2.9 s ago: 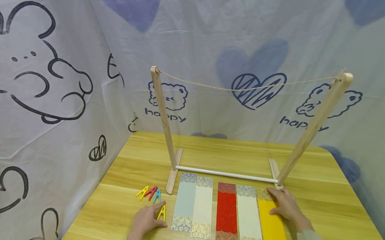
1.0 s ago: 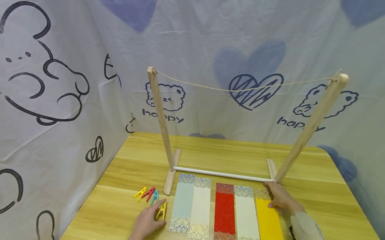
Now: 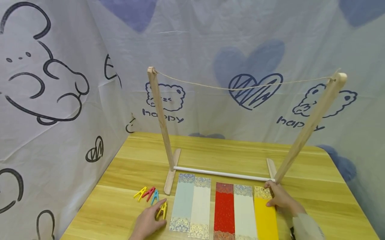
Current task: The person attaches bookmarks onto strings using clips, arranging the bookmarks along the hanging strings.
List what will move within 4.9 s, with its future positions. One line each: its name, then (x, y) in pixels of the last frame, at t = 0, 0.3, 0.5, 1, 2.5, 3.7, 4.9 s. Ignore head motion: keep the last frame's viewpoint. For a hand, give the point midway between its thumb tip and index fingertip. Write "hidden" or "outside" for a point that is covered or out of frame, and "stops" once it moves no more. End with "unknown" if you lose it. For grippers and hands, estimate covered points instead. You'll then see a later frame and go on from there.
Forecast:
yellow bookmark: (266, 215) (265, 215) (266, 213) (268, 210) (269, 193) (274, 174) (283, 158)
yellow clip: (163, 210) (163, 209) (162, 206) (164, 204) (168, 196) (184, 173) (206, 153)
left hand: (167, 206) (165, 205) (163, 203) (165, 200) (168, 189) (182, 168) (201, 149)
right hand: (260, 193) (262, 187) (263, 184) (267, 180) (278, 165) (283, 149) (293, 133)

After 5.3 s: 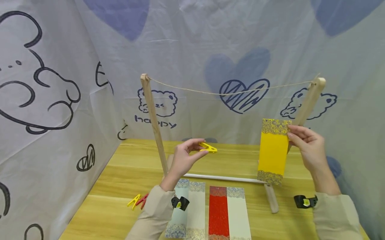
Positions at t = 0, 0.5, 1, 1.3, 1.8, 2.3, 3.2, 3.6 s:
yellow bookmark: (273, 152) (274, 146) (277, 138) (280, 135) (281, 134) (285, 131) (285, 127) (286, 127)
yellow clip: (209, 148) (219, 138) (226, 128) (232, 122) (240, 107) (253, 92) (274, 80) (283, 78)
left hand: (205, 145) (214, 135) (221, 125) (226, 119) (234, 105) (247, 89) (268, 77) (276, 75)
right hand: (282, 130) (286, 124) (290, 118) (292, 114) (293, 110) (296, 107) (297, 103) (297, 103)

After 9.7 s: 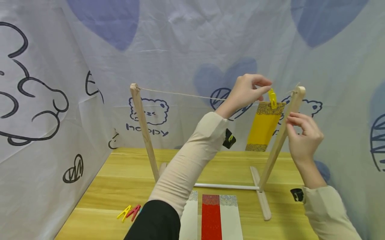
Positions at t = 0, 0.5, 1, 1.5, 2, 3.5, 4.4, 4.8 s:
left hand: (266, 88) (252, 94) (235, 107) (222, 117) (203, 131) (150, 176) (138, 200) (135, 213)
right hand: (283, 117) (279, 123) (268, 134) (255, 149) (243, 162) (229, 182) (228, 190) (228, 194)

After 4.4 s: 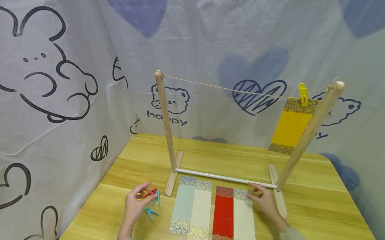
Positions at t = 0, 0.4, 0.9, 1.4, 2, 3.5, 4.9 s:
left hand: (156, 185) (152, 196) (150, 204) (150, 207) (151, 208) (152, 208) (157, 201)
right hand: (243, 186) (243, 189) (242, 191) (243, 190) (243, 191) (243, 198) (248, 191)

